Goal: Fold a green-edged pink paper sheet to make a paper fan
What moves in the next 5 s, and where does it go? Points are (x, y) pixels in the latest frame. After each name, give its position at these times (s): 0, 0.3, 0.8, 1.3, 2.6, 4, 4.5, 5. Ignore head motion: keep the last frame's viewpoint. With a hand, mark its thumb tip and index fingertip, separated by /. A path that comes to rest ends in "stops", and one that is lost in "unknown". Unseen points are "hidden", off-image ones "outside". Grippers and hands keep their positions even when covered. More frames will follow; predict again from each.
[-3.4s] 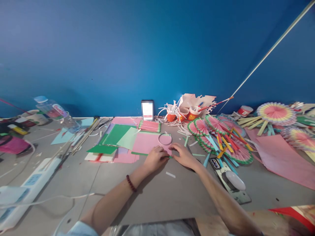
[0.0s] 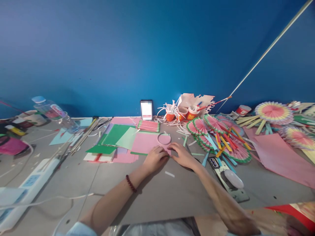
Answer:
left hand: (167, 156)/(168, 156) (167, 156)/(168, 156) (167, 157)/(168, 157) (167, 157)/(168, 156) (160, 153)/(161, 154) (159, 153)/(162, 153) stops
right hand: (171, 155)/(167, 150) (171, 154)/(167, 150) (172, 154)/(167, 150) (171, 155)/(167, 150) (172, 155)/(167, 150) (170, 159)/(160, 158) stops

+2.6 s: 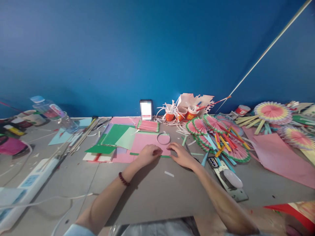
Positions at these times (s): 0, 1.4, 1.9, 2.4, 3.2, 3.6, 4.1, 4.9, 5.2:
right hand: (171, 155)/(167, 150) (169, 159)/(159, 158) (169, 158)/(160, 159) (166, 157)/(161, 158) (168, 156)/(161, 158) (170, 154)/(163, 151) (167, 151)/(165, 150) (163, 150)/(162, 150) (165, 149)/(163, 151)

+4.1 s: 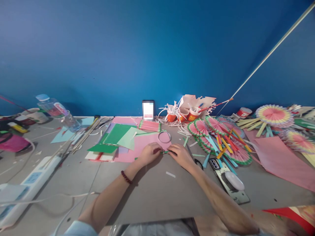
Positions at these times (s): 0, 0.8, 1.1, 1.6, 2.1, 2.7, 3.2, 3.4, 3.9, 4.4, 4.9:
black-handled scissors: (195, 159) (195, 159) (195, 159) (195, 159) (195, 159) (194, 161) (193, 162) (193, 162) (195, 162) (180, 171) (176, 169)
right hand: (169, 152)/(166, 151) (165, 151)/(164, 150) (167, 150)/(165, 151) (167, 151)/(165, 153) (168, 151)/(164, 152) (180, 153)/(178, 154) (193, 162)/(197, 165) (193, 164)/(198, 169) (195, 165)/(197, 166) (182, 178)/(187, 177) (179, 175)/(182, 175)

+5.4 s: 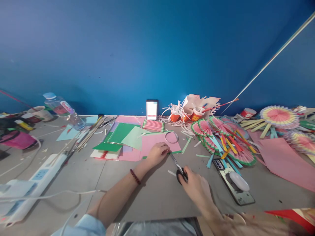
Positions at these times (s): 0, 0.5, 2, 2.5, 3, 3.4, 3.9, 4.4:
green-edged pink paper sheet: (160, 142) (160, 142) (161, 144) (161, 144) (161, 144) (160, 144) (158, 148) (159, 147)
black-handled scissors: (179, 168) (177, 169) (198, 157) (197, 158) stops
light green paper sheet: (134, 137) (134, 137) (134, 137) (134, 137) (134, 137) (131, 135) (139, 134) (138, 131)
left hand: (167, 150)/(171, 152) (167, 151)/(171, 153) (163, 146)/(163, 147) (147, 131)/(147, 131) (139, 134)/(141, 132) (139, 135)/(142, 135) (137, 134)/(137, 128) (136, 133)/(134, 125)
right hand: (182, 174)/(183, 175) (180, 175)/(181, 176) (199, 158)/(202, 161) (199, 159)/(201, 165) (187, 160)/(184, 158) (173, 159)/(167, 154) stops

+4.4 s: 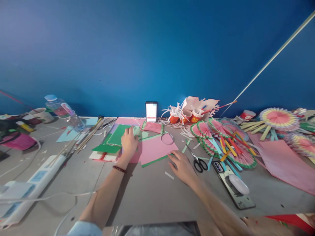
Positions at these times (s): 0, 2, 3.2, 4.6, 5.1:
light green paper sheet: (136, 133) (118, 133) (124, 135) stops
light green paper strip: (186, 146) (186, 140) (183, 148) (160, 159) (162, 164)
left hand: (136, 135)/(134, 126) (128, 135)/(111, 129) (139, 141)/(136, 133) (159, 154)/(159, 159) (160, 162)/(163, 162)
right hand: (171, 162)/(166, 155) (189, 144)/(188, 143) (188, 146)/(185, 142) (173, 146)/(171, 147) (170, 151)/(168, 152)

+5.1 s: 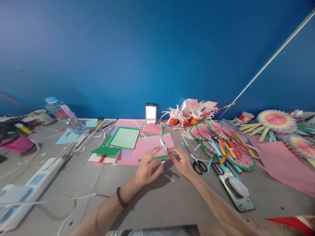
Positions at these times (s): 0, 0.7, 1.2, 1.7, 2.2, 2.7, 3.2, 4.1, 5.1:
thin white tape roll: (164, 146) (167, 147) (167, 147) (167, 148) (171, 153) (175, 160) (175, 169) (170, 173) (170, 171)
light green paper strip: (162, 167) (162, 166) (163, 165) (163, 168) (159, 162) (158, 160) (158, 154) (160, 159) (162, 160)
left hand: (160, 164)/(163, 165) (160, 164)/(163, 163) (160, 164)/(164, 163) (162, 165)/(163, 167) (157, 154)/(156, 159) (156, 151)/(153, 151) (152, 148)/(153, 153) (159, 155)/(158, 164) (161, 159)/(161, 167)
right hand: (170, 153)/(168, 154) (167, 156)/(165, 157) (168, 156)/(166, 157) (169, 155)/(167, 153) (169, 154)/(167, 155) (172, 153)/(175, 156) (167, 158)/(169, 159) (163, 160)/(165, 162) (164, 160)/(167, 162)

